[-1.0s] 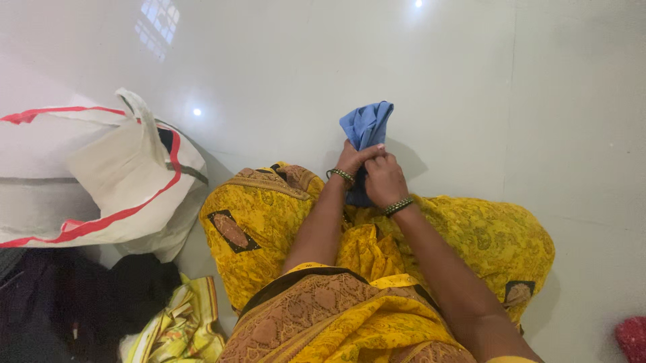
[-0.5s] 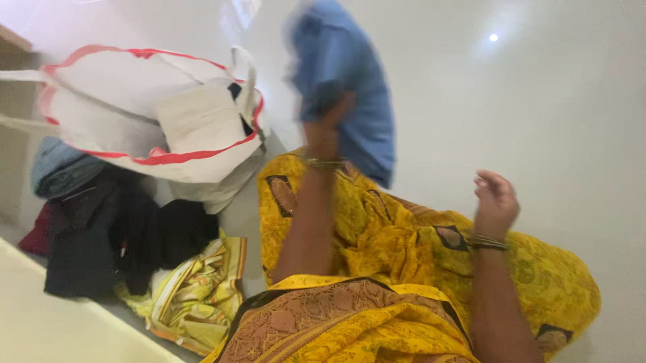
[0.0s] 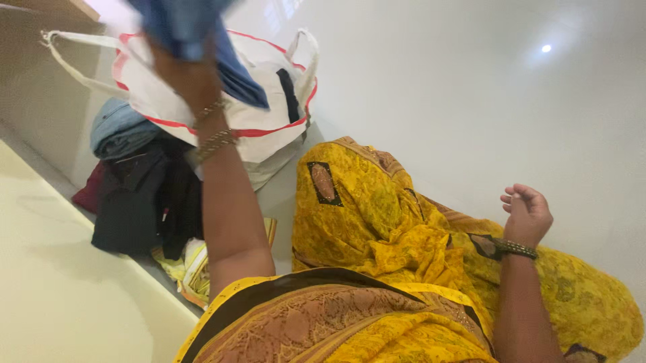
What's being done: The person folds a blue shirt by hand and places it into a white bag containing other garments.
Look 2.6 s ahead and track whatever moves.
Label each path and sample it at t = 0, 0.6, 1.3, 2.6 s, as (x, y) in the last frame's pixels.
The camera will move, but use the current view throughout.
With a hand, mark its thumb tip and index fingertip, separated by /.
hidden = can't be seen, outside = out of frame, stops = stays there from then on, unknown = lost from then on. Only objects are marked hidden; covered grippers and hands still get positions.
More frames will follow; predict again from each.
blue collared shirt: (202, 35) (225, 93) (236, 96) (238, 108)
left hand: (212, 27)/(142, 16) (220, 91)/(206, 90) (293, 123)/(281, 90) unknown
right hand: (516, 195)/(515, 187) (482, 196)/(480, 190) (468, 198)/(469, 190) (504, 222)/(502, 213)

